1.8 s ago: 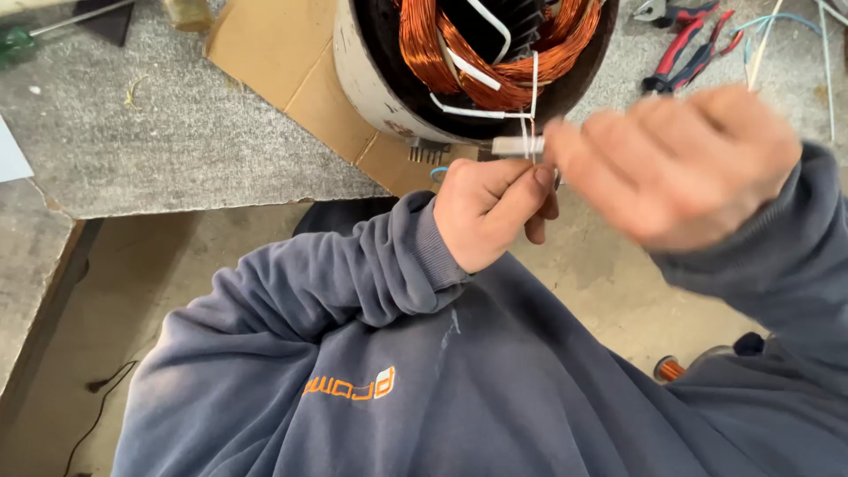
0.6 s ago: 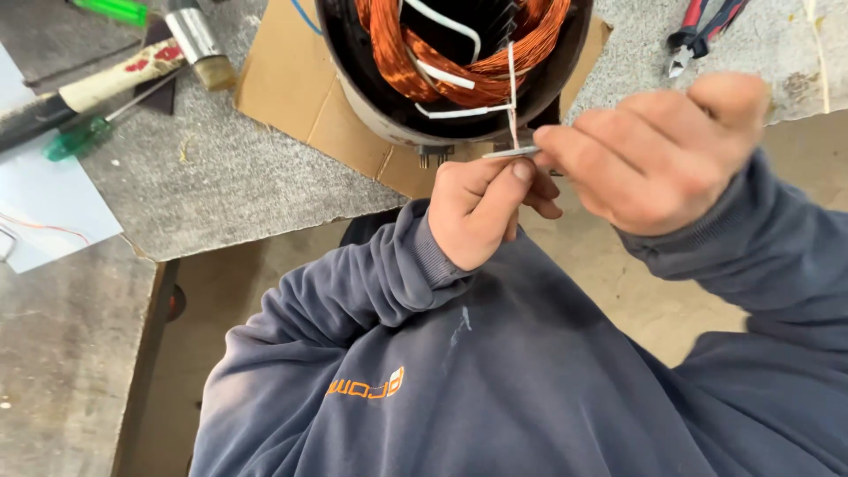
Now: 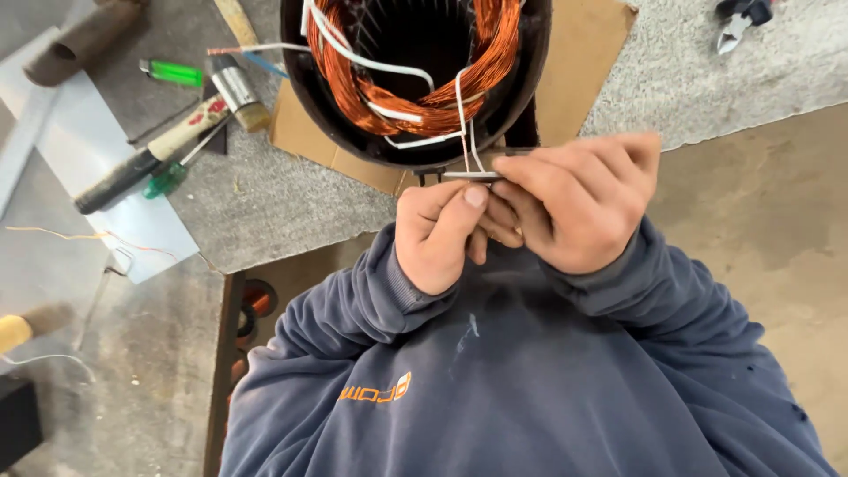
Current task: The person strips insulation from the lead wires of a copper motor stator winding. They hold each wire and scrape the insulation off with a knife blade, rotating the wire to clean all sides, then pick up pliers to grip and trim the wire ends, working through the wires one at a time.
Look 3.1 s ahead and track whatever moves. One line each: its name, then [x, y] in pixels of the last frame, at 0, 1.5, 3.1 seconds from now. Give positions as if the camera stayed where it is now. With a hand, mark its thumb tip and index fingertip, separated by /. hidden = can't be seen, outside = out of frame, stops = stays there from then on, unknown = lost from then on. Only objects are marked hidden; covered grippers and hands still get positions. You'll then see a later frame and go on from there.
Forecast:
steel knife blade: [474, 175] [405, 91] [452, 124]
left hand: [470, 184]/[508, 212] [399, 35]/[424, 66] [425, 141]/[413, 153]
right hand: [502, 170]/[510, 162] [475, 69]/[447, 45] [498, 179]/[471, 115]

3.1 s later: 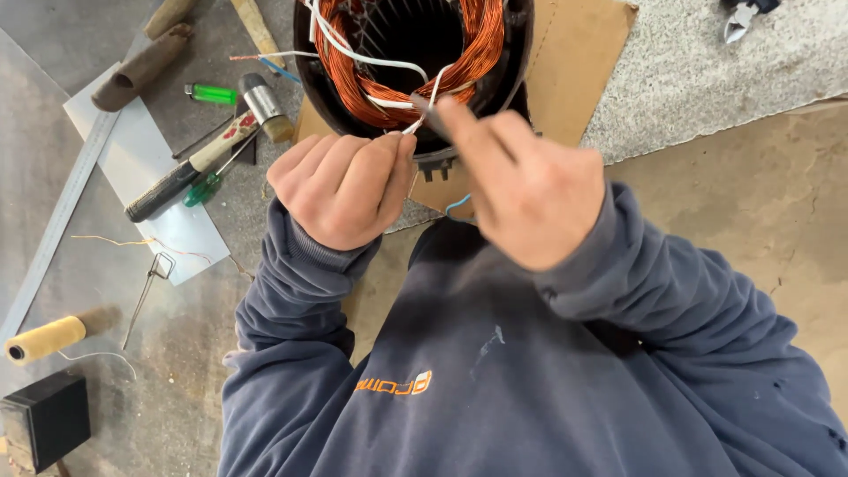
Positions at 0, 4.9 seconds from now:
steel knife blade: [429, 114] [454, 63]
right hand: [478, 166]/[443, 104] [453, 106]/[435, 93]

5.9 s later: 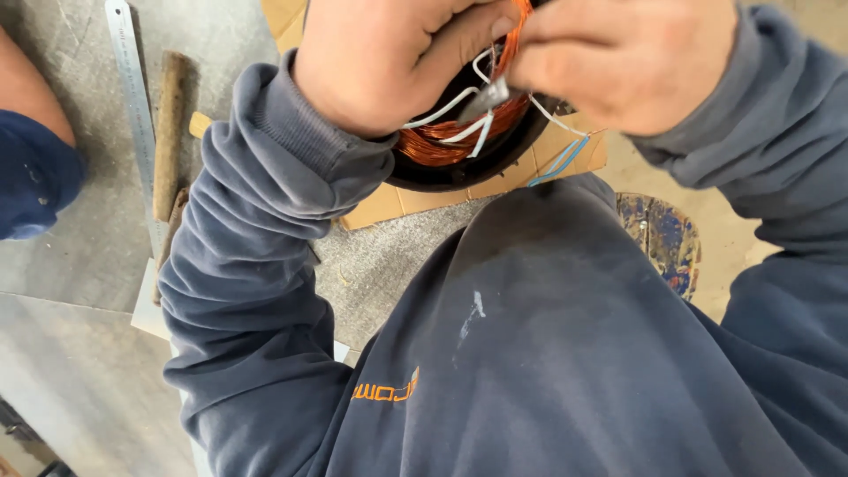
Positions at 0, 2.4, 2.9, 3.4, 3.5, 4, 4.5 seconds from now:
steel knife blade: [488, 99] [537, 95] [611, 12] outside outside outside outside
right hand: [546, 47]/[534, 55] [625, 146]/[598, 111] [566, 118]/[537, 101] outside outside outside outside

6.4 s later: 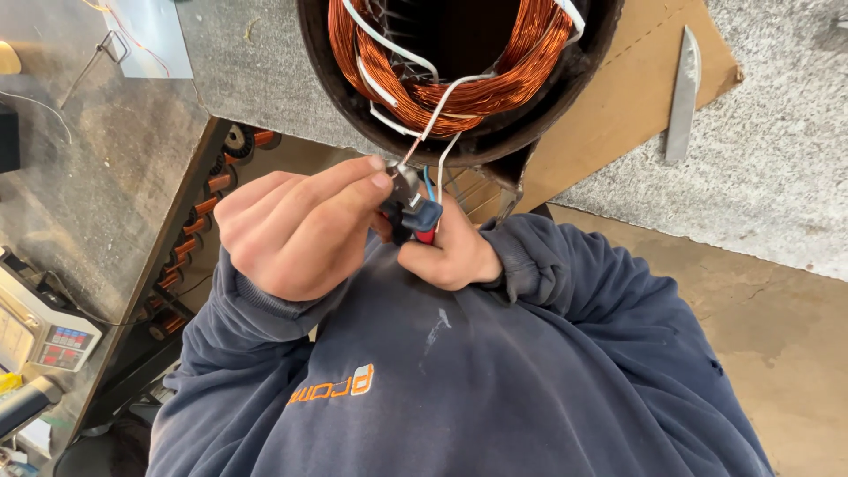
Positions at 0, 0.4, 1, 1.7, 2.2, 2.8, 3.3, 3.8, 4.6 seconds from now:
motor stator with copper windings: [457, 50] [457, 50] [457, 50] [457, 50] [457, 50] [457, 50] [395, 19] [416, 44] outside
red and black diagonal cutting pliers: [416, 212] [457, 269] [640, 150] [640, 150] [640, 150] [640, 150] [640, 150] [640, 150] [703, 116]
small copper wire offcut: hidden [319, 220] [535, 292] hidden hidden hidden hidden hidden hidden
left hand: [362, 193]/[375, 171] [298, 206]/[293, 202] [499, 291]/[512, 290] [404, 168]/[393, 145] [449, 98]/[448, 68] [406, 108]/[400, 98] [333, 100]/outside [339, 52]/outside [297, 38]/outside
right hand: [412, 244]/[380, 218] [488, 280]/[432, 230] [533, 278]/[573, 274] unknown

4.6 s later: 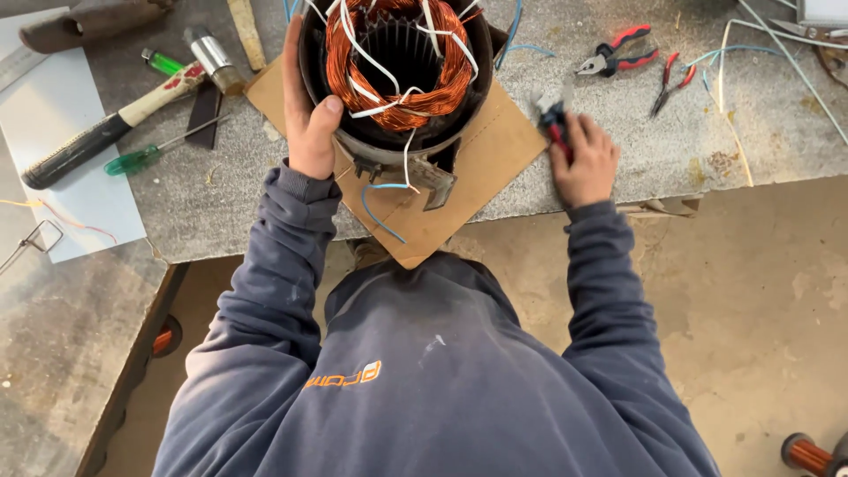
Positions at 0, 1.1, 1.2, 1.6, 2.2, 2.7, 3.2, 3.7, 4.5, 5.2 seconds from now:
motor stator with copper windings: [395, 66] [410, 67] [411, 71] [416, 74] [403, 90] [418, 91] [402, 67] stops
red and black diagonal cutting pliers: [556, 126] [589, 98] stops
brown cardboard sheet: [424, 179] [431, 184] [430, 186] [408, 191] [388, 190] [375, 193] [304, 159] stops
left hand: [337, 102]/[298, 25] [329, 143]/[321, 88] [322, 128]/[323, 80] [323, 70]/[335, 50] [270, 42]/[312, 44] [260, 108]/[257, 72] [327, 104]/[316, 71] [406, 91]/[409, 86] [376, 129]/[376, 111] [403, 168]/[402, 178]
right hand: [554, 147]/[571, 111] [526, 98]/[518, 96] [526, 117]/[519, 115] [483, 188]/[485, 186] [439, 222]/[453, 218] [419, 229]/[420, 211] [429, 219]/[426, 212] [490, 131]/[490, 126] [415, 113]/[408, 97] [540, 92]/[546, 72]

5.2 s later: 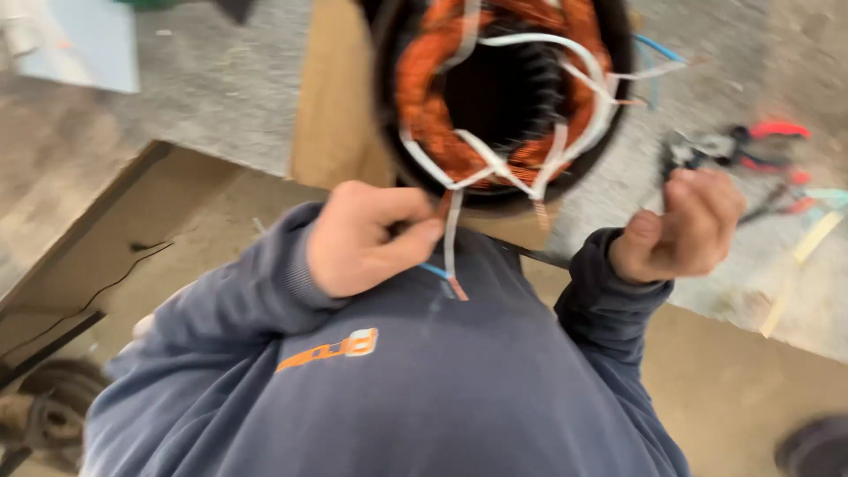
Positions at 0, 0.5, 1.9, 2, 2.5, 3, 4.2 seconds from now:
steel knife blade: hidden [660, 199] [683, 262] [649, 253] [451, 198] [443, 226] [432, 231]
left hand: [433, 231]/[426, 237] [375, 221]/[382, 242] [434, 235]/[430, 255] [433, 240]/[427, 250] [435, 240]/[411, 246] [436, 241]/[401, 253] [441, 242]/[409, 253]
right hand: [638, 199]/[661, 181] [652, 205]/[673, 198] [647, 259]/[662, 251] [556, 264]/[575, 261] [469, 207]/[489, 203] [476, 231]/[494, 215] [476, 227]/[504, 221]

